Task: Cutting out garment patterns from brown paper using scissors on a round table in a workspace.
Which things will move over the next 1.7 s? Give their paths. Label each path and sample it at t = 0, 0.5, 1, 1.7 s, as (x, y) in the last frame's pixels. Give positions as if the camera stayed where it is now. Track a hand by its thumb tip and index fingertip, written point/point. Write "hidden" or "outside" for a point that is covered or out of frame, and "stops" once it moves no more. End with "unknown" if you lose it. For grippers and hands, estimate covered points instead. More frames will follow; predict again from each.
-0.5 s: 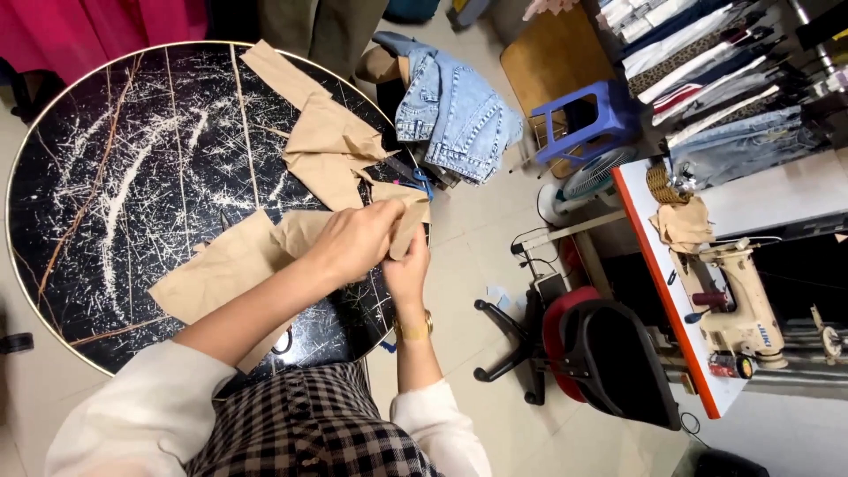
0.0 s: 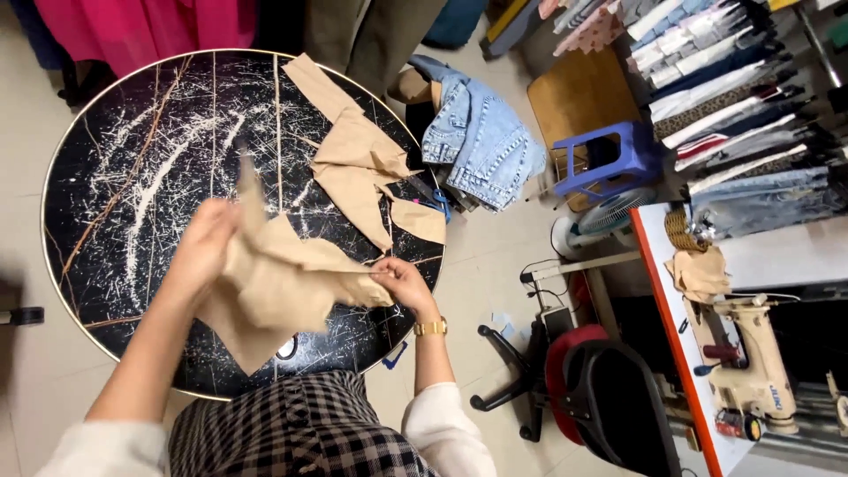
large brown paper sheet: (278, 289) (266, 287) (238, 251) (238, 251)
irregularly cut brown paper piece: (358, 176) (359, 167) (340, 204) (289, 270)
left hand: (233, 218)/(244, 214) (226, 317)/(197, 314) (271, 239)/(278, 242) (263, 344)/(254, 367)
right hand: (373, 276)/(370, 269) (366, 239)/(385, 220) (289, 289)/(300, 304) (361, 268)/(363, 272)

